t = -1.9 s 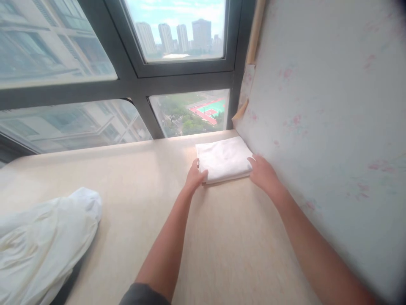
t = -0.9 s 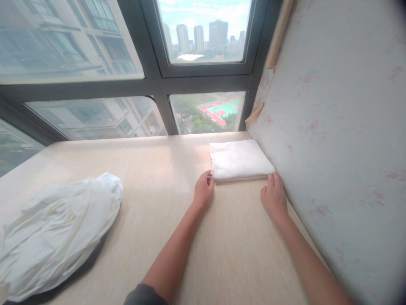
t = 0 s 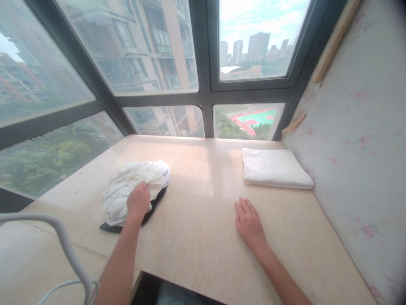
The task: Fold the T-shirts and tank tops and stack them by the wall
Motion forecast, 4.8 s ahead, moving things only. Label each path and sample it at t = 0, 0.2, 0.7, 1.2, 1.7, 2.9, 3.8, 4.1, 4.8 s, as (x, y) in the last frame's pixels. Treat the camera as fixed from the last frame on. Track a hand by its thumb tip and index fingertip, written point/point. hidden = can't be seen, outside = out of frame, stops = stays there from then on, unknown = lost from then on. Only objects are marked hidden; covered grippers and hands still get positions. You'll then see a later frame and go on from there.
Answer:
cream STAY ACTIVE T-shirt: (132, 188) (140, 193) (193, 209) (193, 210) (200, 215) (205, 218) (206, 229) (208, 233) (204, 236)
left hand: (147, 185)/(149, 188) (171, 187)/(174, 190) (259, 271)/(256, 268) (231, 256)/(236, 255) (215, 199)/(215, 193) (254, 249)/(253, 234) (219, 190)/(221, 191) (215, 183)/(220, 179) (201, 195)/(209, 195)
right hand: (241, 216)/(234, 204) (240, 216)/(234, 203) (244, 211)/(239, 204) (236, 224)/(232, 222) (246, 210)/(243, 208) (246, 221)/(240, 213) (256, 258)/(252, 253) (256, 255)/(246, 246) (256, 242)/(263, 253)

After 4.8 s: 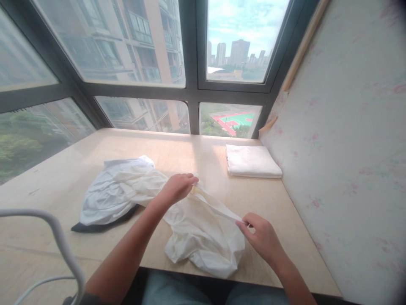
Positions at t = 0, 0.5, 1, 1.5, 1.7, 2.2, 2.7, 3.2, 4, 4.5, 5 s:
cream STAY ACTIVE T-shirt: (193, 222) (193, 222) (204, 220) (208, 214) (205, 212) (195, 212) (198, 214) (197, 217) (193, 222) stops
left hand: (189, 186)/(197, 187) (189, 180)/(192, 186) (196, 186)/(193, 182) (188, 184)/(187, 188) (187, 182)/(190, 179) (211, 249)/(209, 239) (220, 272)/(219, 279) (167, 192)/(164, 191) (173, 218)/(176, 208) (163, 208)/(163, 202) (169, 218)/(169, 217)
right hand: (239, 222)/(244, 231) (240, 234)/(245, 241) (259, 209)/(258, 200) (259, 193)/(257, 190) (249, 211)/(245, 199) (222, 223)/(212, 223) (214, 187)/(208, 188) (251, 182)/(247, 184) (244, 214)/(244, 218) (244, 239)/(237, 233) (240, 240)/(239, 241)

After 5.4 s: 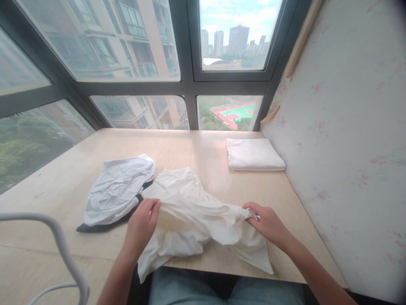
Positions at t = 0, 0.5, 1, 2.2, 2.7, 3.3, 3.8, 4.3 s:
cream STAY ACTIVE T-shirt: (193, 219) (194, 222) (194, 222) (200, 201) (199, 190) (199, 182) (206, 191) (200, 192)
left hand: (160, 203)/(161, 203) (156, 200)/(154, 197) (156, 199)/(155, 197) (98, 167)/(107, 165) unknown
right hand: (246, 217)/(242, 214) (256, 205)/(250, 205) (259, 231)/(263, 226) (316, 156)/(307, 150) unknown

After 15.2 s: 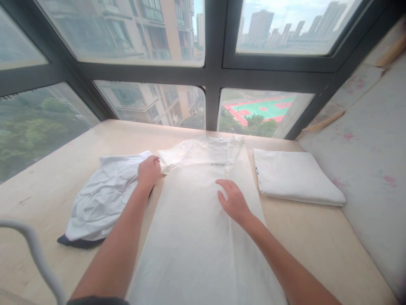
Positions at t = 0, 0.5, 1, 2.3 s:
cream STAY ACTIVE T-shirt: (202, 220) (204, 212) stops
left hand: (157, 163)/(160, 160) (164, 150)/(161, 153) (161, 149)/(160, 152) (175, 172)/(174, 173)
right hand: (221, 192)/(215, 183) (286, 233)/(281, 227) (282, 234)/(276, 227) (281, 233)/(275, 228)

